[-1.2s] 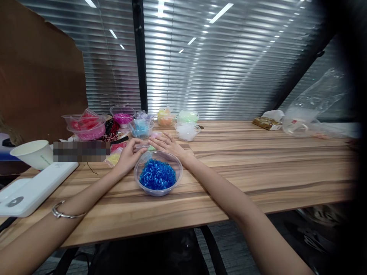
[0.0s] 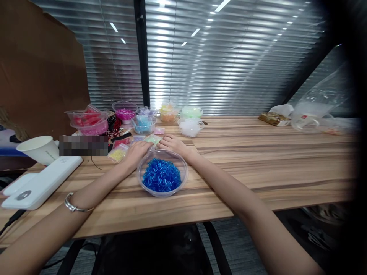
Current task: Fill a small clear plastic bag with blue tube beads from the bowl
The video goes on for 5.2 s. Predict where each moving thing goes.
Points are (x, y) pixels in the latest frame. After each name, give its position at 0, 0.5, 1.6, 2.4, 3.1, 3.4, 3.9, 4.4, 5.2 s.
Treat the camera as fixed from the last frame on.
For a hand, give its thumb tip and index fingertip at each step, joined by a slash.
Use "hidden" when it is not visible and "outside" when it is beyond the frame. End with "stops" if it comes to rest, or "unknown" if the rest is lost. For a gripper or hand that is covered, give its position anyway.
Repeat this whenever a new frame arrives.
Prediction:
small clear plastic bag: hidden hidden (162, 143) (139, 136) (142, 141) (148, 148) (154, 153) (157, 161) (157, 160)
left hand: (151, 151)/(154, 146) (150, 149)/(151, 145) (161, 147)/(160, 143) (152, 135)/(139, 128) (152, 140)/(146, 131) (146, 141)/(151, 134) (153, 147)/(157, 139) (163, 164)/(165, 147) (165, 163)/(165, 149)
right hand: (162, 147)/(158, 147) (161, 150)/(152, 147) (162, 150)/(159, 149) (160, 170)/(148, 167) (164, 175)/(153, 172) (166, 171)/(160, 172) (166, 154)/(164, 159) (158, 143)/(153, 150) (165, 145)/(153, 152)

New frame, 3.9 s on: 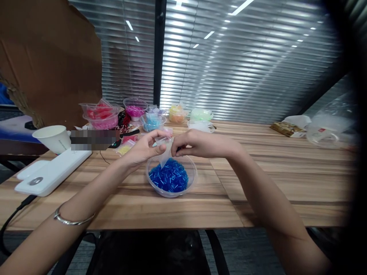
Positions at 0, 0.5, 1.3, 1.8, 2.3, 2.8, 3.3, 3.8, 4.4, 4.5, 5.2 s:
small clear plastic bag: (165, 152) (168, 160) (167, 160) (167, 160) (166, 159) (167, 159) (167, 159) (167, 159) (167, 160) (167, 160) (162, 158)
left hand: (167, 146)/(169, 138) (174, 164)/(176, 147) (175, 164)/(175, 149) (176, 163)/(176, 150) (176, 163)/(177, 146) (177, 164)/(175, 151) (178, 164)/(177, 148) (178, 164)/(176, 148) (177, 165)/(178, 152) (177, 164)/(177, 152) (171, 146)/(166, 147)
right hand: (177, 155)/(174, 159) (172, 143)/(167, 149) (178, 145)/(165, 151) (179, 144)/(167, 152) (175, 152)/(166, 153) (178, 148)/(163, 153) (177, 150)/(162, 153) (184, 146)/(160, 149) (176, 148)/(159, 153) (177, 147)/(159, 152) (180, 168)/(175, 172)

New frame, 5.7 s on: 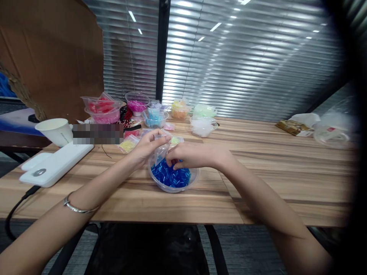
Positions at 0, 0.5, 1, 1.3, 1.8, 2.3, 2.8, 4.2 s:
small clear plastic bag: (161, 151) (162, 151) (166, 154) (171, 153) (171, 153) (172, 154) (171, 153) (165, 150)
left hand: (170, 137)/(165, 140) (170, 137)/(165, 140) (177, 150)/(173, 142) (179, 160)/(178, 148) (180, 161)/(179, 148) (179, 161)/(178, 147) (178, 159)/(180, 141) (174, 139)/(169, 135)
right hand: (176, 167)/(176, 169) (177, 163)/(178, 167) (183, 142)/(183, 145) (182, 143)/(181, 147) (178, 145)/(176, 150) (176, 145)/(172, 150) (174, 146)/(169, 148) (175, 158)/(177, 162)

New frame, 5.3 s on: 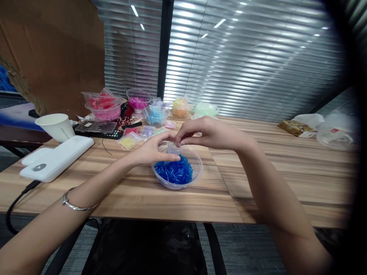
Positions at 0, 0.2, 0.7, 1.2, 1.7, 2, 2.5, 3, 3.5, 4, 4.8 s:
small clear plastic bag: (172, 152) (174, 153) (174, 152) (174, 153) (173, 152) (173, 152) (174, 152) (174, 152) (173, 153) (174, 152) (166, 146)
left hand: (180, 159)/(181, 144) (182, 160)/(182, 146) (183, 160)/(181, 147) (183, 159)/(182, 145) (182, 160)/(182, 145) (182, 160)/(182, 145) (182, 160)/(181, 146) (182, 160)/(180, 147) (182, 160)/(180, 146) (181, 159)/(182, 142) (175, 138)/(177, 135)
right hand: (183, 143)/(177, 146) (182, 146)/(176, 149) (180, 147)/(175, 152) (180, 147)/(173, 150) (181, 146)/(171, 150) (184, 144)/(169, 149) (185, 144)/(168, 151) (183, 147)/(166, 153) (179, 149)/(167, 152) (178, 148)/(168, 149) (176, 174)/(159, 168)

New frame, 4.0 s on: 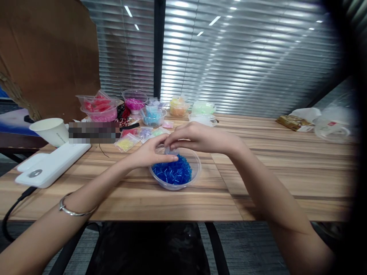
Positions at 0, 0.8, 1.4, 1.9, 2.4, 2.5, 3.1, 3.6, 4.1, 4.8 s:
small clear plastic bag: (170, 153) (162, 146) (163, 146) (164, 150) (165, 156) (164, 157) (168, 155) stops
left hand: (178, 159)/(179, 142) (171, 138)/(174, 135) (173, 143)/(174, 132) (169, 144)/(171, 134) (171, 155)/(171, 144) (172, 159)/(171, 146) (173, 165)/(178, 147) (173, 165)/(177, 150) stops
right hand: (174, 149)/(163, 150) (173, 174)/(156, 169) (171, 169)/(167, 174) (177, 155)/(167, 160) (180, 146)/(170, 150) (179, 145)/(169, 149) (176, 153)/(165, 151) (175, 151)/(165, 153) stops

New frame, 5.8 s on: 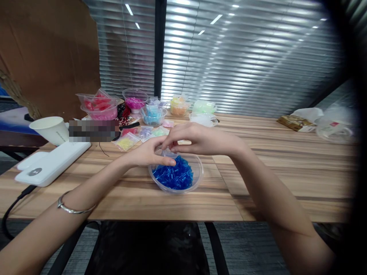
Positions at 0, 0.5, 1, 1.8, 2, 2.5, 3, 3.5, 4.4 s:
small clear plastic bag: (168, 155) (168, 155) (164, 146) (160, 146) stops
left hand: (175, 164)/(177, 149) (175, 162)/(178, 147) (172, 150)/(174, 139) (170, 137)/(169, 132) (169, 136)/(169, 132) (170, 137)/(169, 132) (171, 137)/(169, 132) stops
right hand: (174, 152)/(163, 153) (170, 151)/(160, 154) (177, 140)/(165, 146) (175, 171)/(162, 170) (172, 176)/(160, 175) (173, 168)/(167, 172) (173, 163)/(167, 169) (172, 160)/(167, 168) (174, 163)/(168, 167)

